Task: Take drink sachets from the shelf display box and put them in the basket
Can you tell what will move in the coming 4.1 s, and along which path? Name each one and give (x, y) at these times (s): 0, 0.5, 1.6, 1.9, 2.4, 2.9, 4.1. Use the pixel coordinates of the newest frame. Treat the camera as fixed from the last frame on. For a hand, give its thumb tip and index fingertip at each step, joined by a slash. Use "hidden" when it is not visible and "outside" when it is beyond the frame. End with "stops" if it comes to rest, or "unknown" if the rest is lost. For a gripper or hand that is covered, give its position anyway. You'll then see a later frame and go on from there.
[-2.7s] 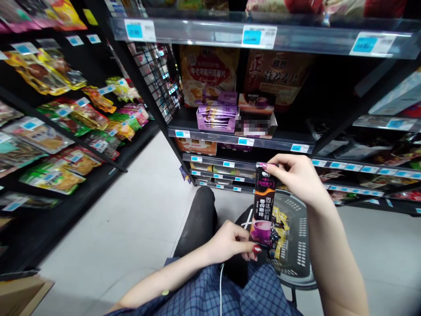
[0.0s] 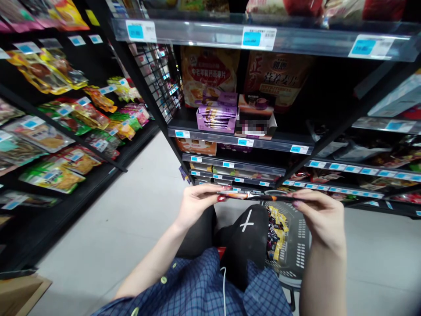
black and purple drink sachet: (257, 196) (262, 218) (256, 195) (254, 195) (250, 193) (247, 197) (280, 216)
left hand: (224, 197)/(224, 190) (210, 211)/(211, 214) (224, 186)/(224, 180) (223, 185)/(224, 172) (222, 186)/(221, 190) (221, 183)/(210, 197) (263, 241)/(261, 232)
right hand: (291, 201)/(295, 195) (304, 226)/(311, 234) (284, 203)/(285, 197) (284, 202)/(282, 195) (284, 202)/(278, 200) (275, 199)/(276, 210) (290, 218)/(293, 213)

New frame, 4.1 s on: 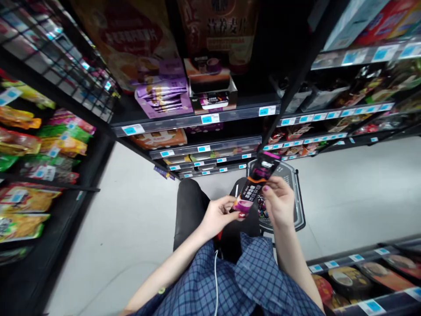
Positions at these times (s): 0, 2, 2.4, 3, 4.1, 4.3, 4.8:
black and purple drink sachet: (255, 185) (275, 195) hidden hidden hidden hidden hidden
black and purple drink sachet: hidden hidden hidden (217, 69) (222, 185) (219, 185) (214, 178)
left hand: (244, 214)/(242, 205) (222, 124)/(225, 123) (223, 99)/(220, 94) (216, 81)/(212, 81) (216, 215)/(222, 210) (202, 200)/(207, 202) (182, 176)/(191, 187)
right hand: (264, 184)/(267, 178) (272, 194)/(276, 198) unknown

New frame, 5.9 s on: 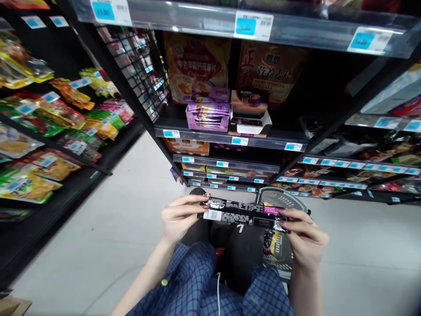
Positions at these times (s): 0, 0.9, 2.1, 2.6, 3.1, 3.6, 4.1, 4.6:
black and purple drink sachet: (243, 214) (247, 210) (257, 220) (258, 213) (254, 199) (246, 200) (252, 207) (253, 210)
left hand: (203, 209)/(206, 209) (210, 204)/(210, 201) (241, 245)/(242, 254) (246, 245)/(247, 257) (221, 206)/(220, 211) (211, 185)/(212, 185) (211, 194)/(216, 188) (217, 205)/(216, 185)
right hand: (281, 223)/(281, 224) (278, 214)/(278, 210) (278, 193)/(280, 198) (270, 182)/(271, 186) (285, 195)/(286, 194) (276, 213)/(279, 210) (295, 227)/(290, 217) (290, 219)/(295, 212)

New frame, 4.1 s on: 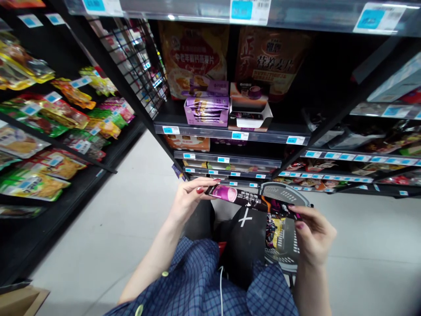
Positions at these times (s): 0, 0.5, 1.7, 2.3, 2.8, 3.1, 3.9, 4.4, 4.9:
left hand: (209, 188)/(214, 182) (216, 199)/(215, 179) (238, 243)/(256, 224) (249, 239)/(250, 231) (251, 232)/(250, 226) (251, 231)/(250, 225) (250, 243)/(248, 234) (251, 241)/(246, 234) (245, 239)/(245, 236)
right hand: (295, 220)/(290, 210) (290, 212)/(295, 205) (256, 159)/(251, 155) (279, 158)/(259, 159) (258, 163)/(252, 160) (258, 162)/(251, 159) (271, 166)/(260, 157) (260, 163)/(254, 156) (269, 165)/(257, 156)

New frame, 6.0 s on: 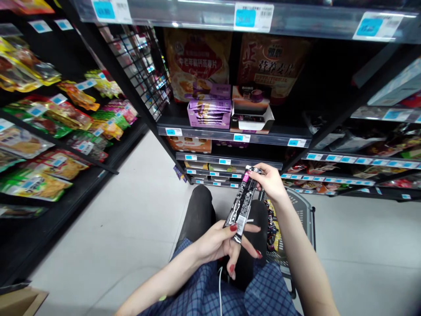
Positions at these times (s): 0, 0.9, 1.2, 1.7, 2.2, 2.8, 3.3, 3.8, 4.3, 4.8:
black and purple drink sachet: (241, 205) (237, 207) (247, 200) (248, 207) (252, 200) (243, 201) (236, 202) (246, 199) (255, 200) (256, 209)
left hand: (236, 224)/(258, 230) (235, 217)/(253, 224) (242, 230)/(258, 229) (224, 229)/(247, 247) (250, 236)/(244, 232) (246, 229)/(242, 226) (241, 214)/(240, 220) (249, 229)/(244, 225) (250, 235)/(249, 231) (248, 246)/(248, 236)
right hand: (246, 172)/(250, 172) (237, 183)/(238, 184) (253, 167)/(255, 165) (265, 174)/(263, 170) (267, 169)/(258, 159) (248, 175)/(244, 173) (240, 189)/(236, 188) (252, 167)/(248, 164) (269, 170)/(260, 162) (286, 176)/(262, 175)

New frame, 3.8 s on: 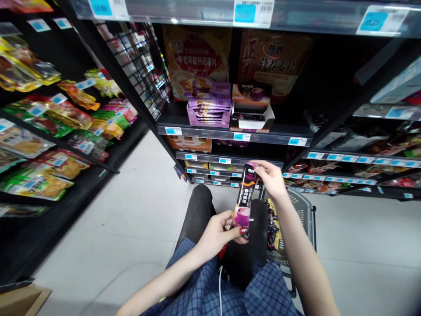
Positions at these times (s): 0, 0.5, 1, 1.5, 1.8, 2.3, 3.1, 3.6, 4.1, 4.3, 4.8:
black and purple drink sachet: (245, 199) (254, 200) (256, 210) (250, 206) (243, 210) (237, 208) (253, 202) (244, 191) (245, 201) (246, 206) (251, 210)
left hand: (249, 229)/(244, 225) (249, 235)/(248, 231) (247, 246)/(248, 237) (253, 238)/(240, 229) (250, 238)/(240, 227) (243, 218)/(237, 217) (247, 226)/(245, 228) (212, 193)/(210, 195) (210, 195)/(211, 191) (210, 203)/(209, 199) (207, 205)/(205, 208)
right hand: (252, 167)/(248, 164) (269, 170)/(260, 162) (286, 176)/(262, 174) (260, 170)/(253, 164) (247, 175)/(242, 171) (235, 187)/(233, 186) (267, 173)/(259, 162) (276, 186)/(274, 173) (273, 204)/(275, 199) (284, 215)/(285, 213) (290, 224)/(291, 226)

